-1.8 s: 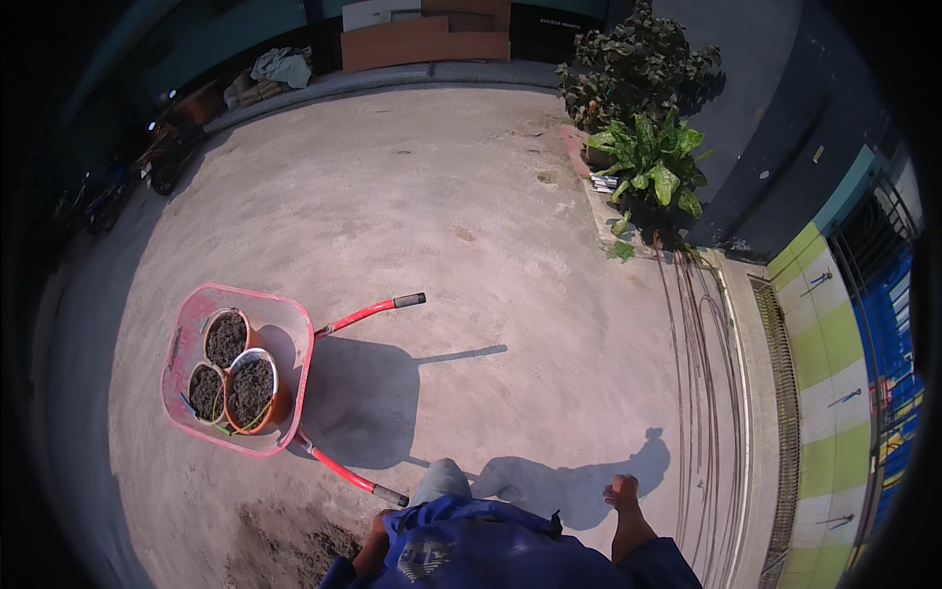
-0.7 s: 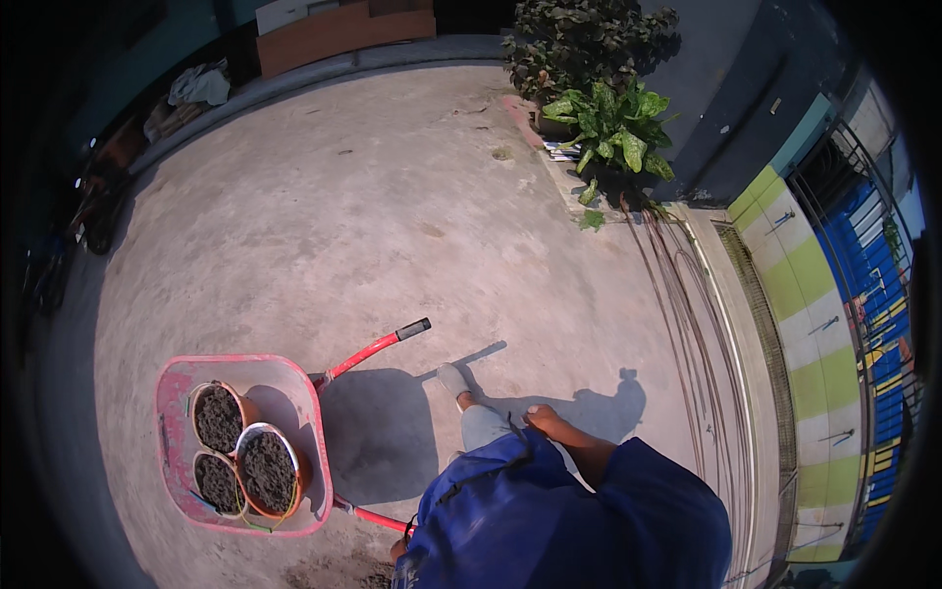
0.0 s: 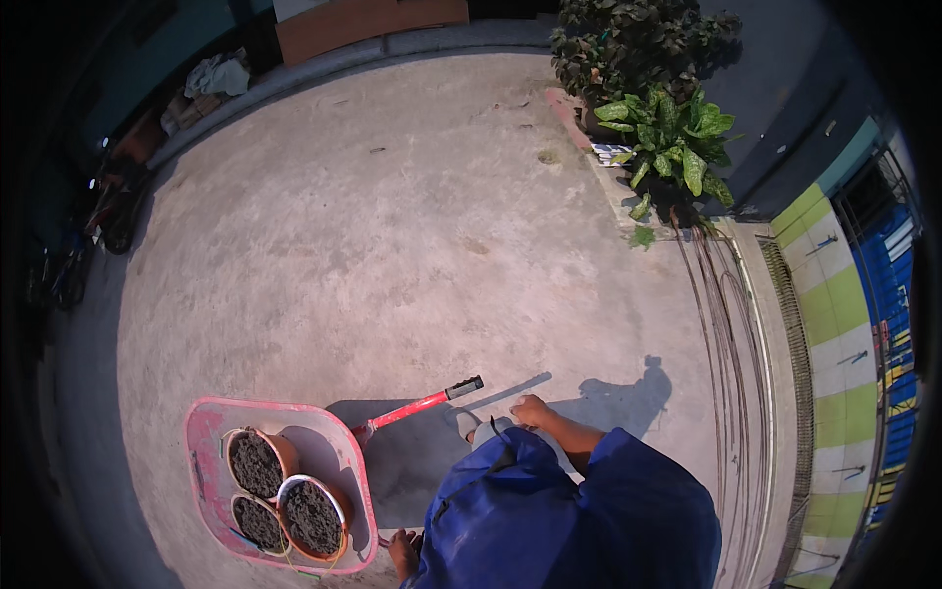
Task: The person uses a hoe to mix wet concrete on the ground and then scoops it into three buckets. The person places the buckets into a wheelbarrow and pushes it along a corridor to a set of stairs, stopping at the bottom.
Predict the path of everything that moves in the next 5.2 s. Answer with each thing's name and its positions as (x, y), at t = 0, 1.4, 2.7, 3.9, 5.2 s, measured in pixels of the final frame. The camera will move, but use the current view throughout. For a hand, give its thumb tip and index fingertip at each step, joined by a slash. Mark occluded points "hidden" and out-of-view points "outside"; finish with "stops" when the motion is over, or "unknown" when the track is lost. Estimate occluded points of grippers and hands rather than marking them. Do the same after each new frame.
left hand: (401, 527)/(404, 528) (380, 491)/(384, 494) (595, 345)/(587, 342) outside/(259, 559) (341, 576)/(225, 538)
right hand: (511, 410)/(515, 414) (531, 413)/(534, 417) (475, 356)/(477, 350) (546, 353)/(551, 344) (473, 385)/(473, 377)

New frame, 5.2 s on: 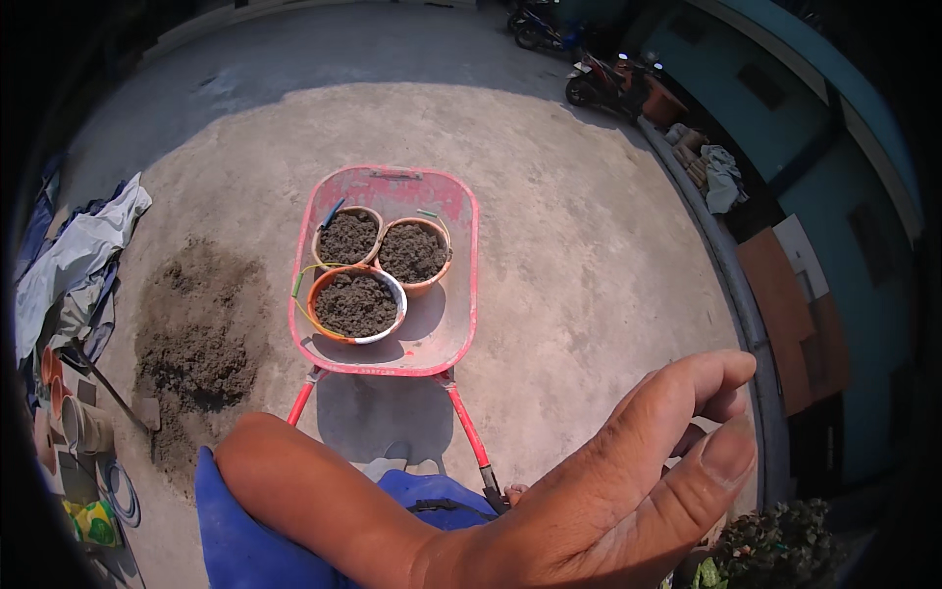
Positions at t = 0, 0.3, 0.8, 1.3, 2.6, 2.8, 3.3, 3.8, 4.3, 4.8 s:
pink wheelbarrow loaded with three buckets: (387, 280) (387, 280) (387, 280) (391, 287) (404, 268) (416, 265) (415, 230) (414, 229) (424, 229) (422, 232)
left hand: (652, 539)/(708, 469) (648, 499)/(675, 422) (337, 449)/(311, 448) (301, 473)/(276, 466) (287, 447)/(284, 445) (288, 427)/(283, 426) (290, 399)/(286, 398) (290, 387)/(290, 399) stops
right hand: (499, 488)/(503, 487) (499, 483)/(501, 482) (503, 484)/(521, 478) (482, 478)/(494, 476) (450, 462)/(456, 467) (441, 451)/(447, 454) (429, 426)/(435, 430) (446, 419)/(444, 430) stops

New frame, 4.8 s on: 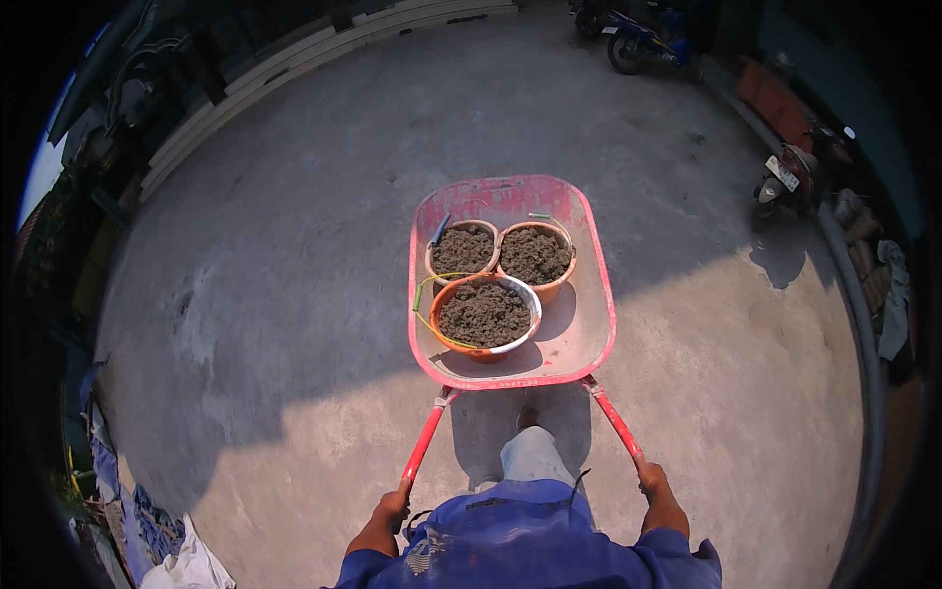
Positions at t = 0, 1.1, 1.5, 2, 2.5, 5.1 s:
pink wheelbarrow loaded with three buckets: (511, 293) (503, 292) (499, 295) (504, 296) (505, 288) (552, 268)
left hand: (404, 480)/(407, 506) (407, 487)/(408, 513) (409, 495)/(412, 518) stops
right hand: (638, 454)/(639, 476) (635, 453)/(635, 476) (643, 448)/(644, 474) (641, 455)/(644, 480) (645, 448)/(651, 471) (662, 444)/(667, 457)

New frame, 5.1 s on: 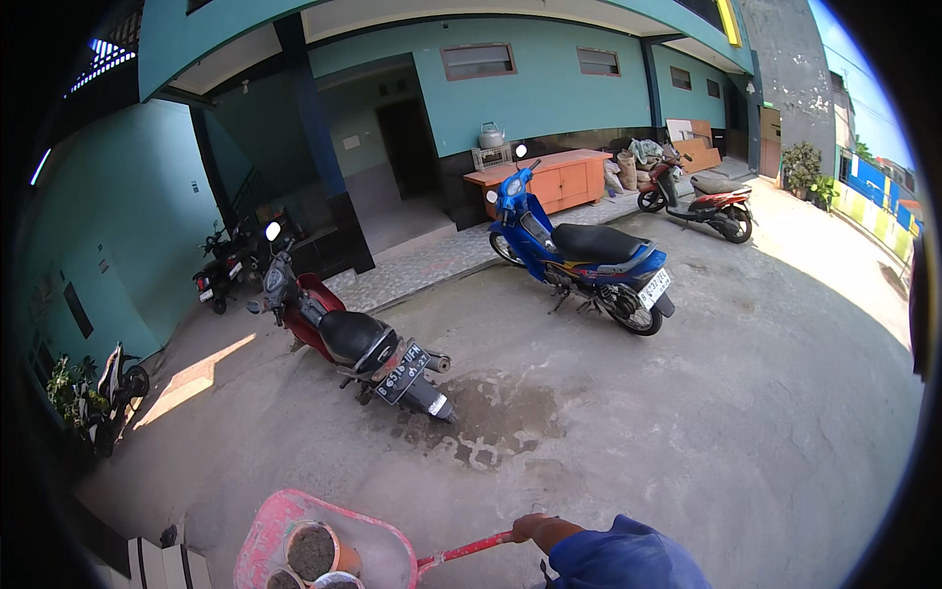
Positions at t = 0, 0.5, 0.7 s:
pink wheelbarrow loaded with three buckets: (330, 552) (467, 520) (431, 537)
right hand: (498, 544)/(521, 536) (672, 492)/(679, 487) (680, 466)/(694, 462)

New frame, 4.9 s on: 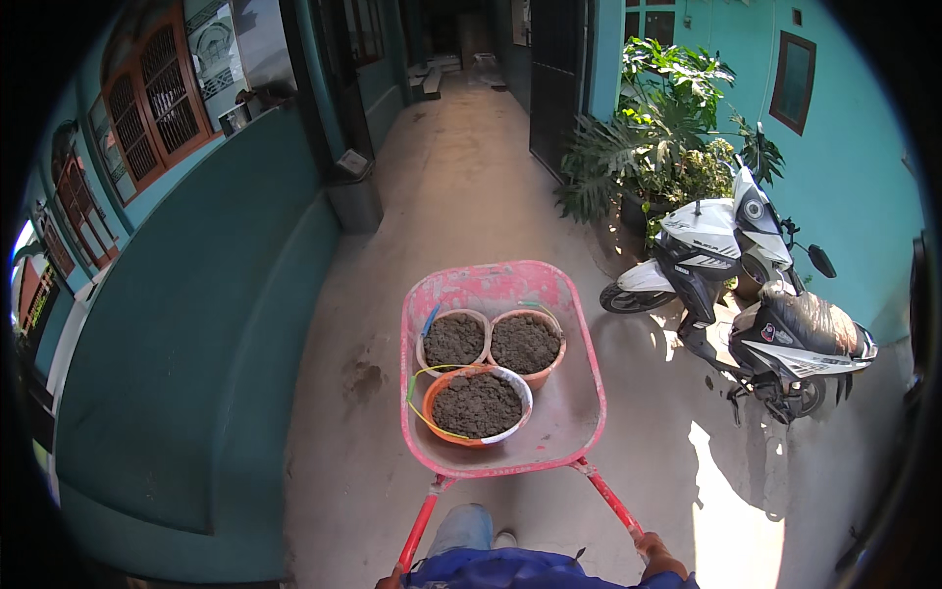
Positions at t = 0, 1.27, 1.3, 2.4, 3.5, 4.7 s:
pink wheelbarrow loaded with three buckets: (502, 377) (469, 180) (470, 176) (471, 139) stops
left hand: (405, 557)/(408, 582) (402, 239)/(400, 260) (403, 233)/(401, 253) (418, 160)/(417, 169) (421, 161)/(420, 169) (416, 186)/(416, 197)
right hand: (630, 528)/(639, 546) (550, 245)/(562, 263) (548, 240)/(559, 258) (526, 171)/(534, 183) (527, 175)/(535, 186) (522, 197)/(530, 210)

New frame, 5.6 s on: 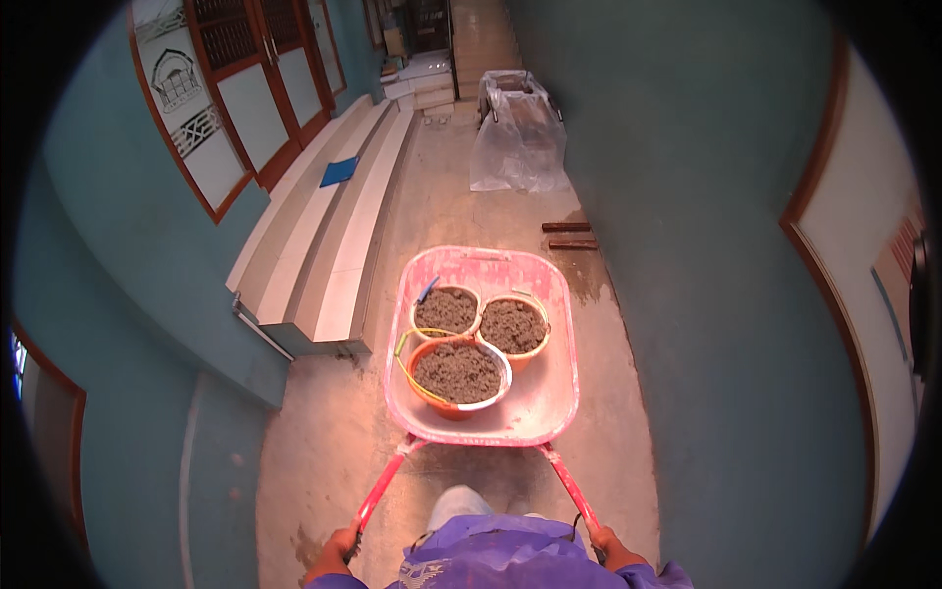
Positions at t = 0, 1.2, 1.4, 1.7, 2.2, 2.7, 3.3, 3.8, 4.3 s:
pink wheelbarrow loaded with three buckets: (481, 355) (492, 364) (497, 368) (502, 371) (500, 379) stops
left hand: (360, 520)/(363, 543) (363, 509)/(364, 528) (367, 506)/(368, 524) (371, 507)/(372, 522) (374, 511)/(374, 525) (371, 508)/(372, 525) (379, 513)/(374, 525) (415, 527)/(410, 525) (414, 559)/(408, 556)
right hand: (587, 523)/(594, 541) (563, 535)/(571, 547) (558, 538)/(566, 550) (550, 543)/(560, 552) (549, 547)/(558, 556) (541, 549)/(548, 560) (545, 549)/(554, 557) (513, 531)/(511, 534) (521, 521)/(523, 520)

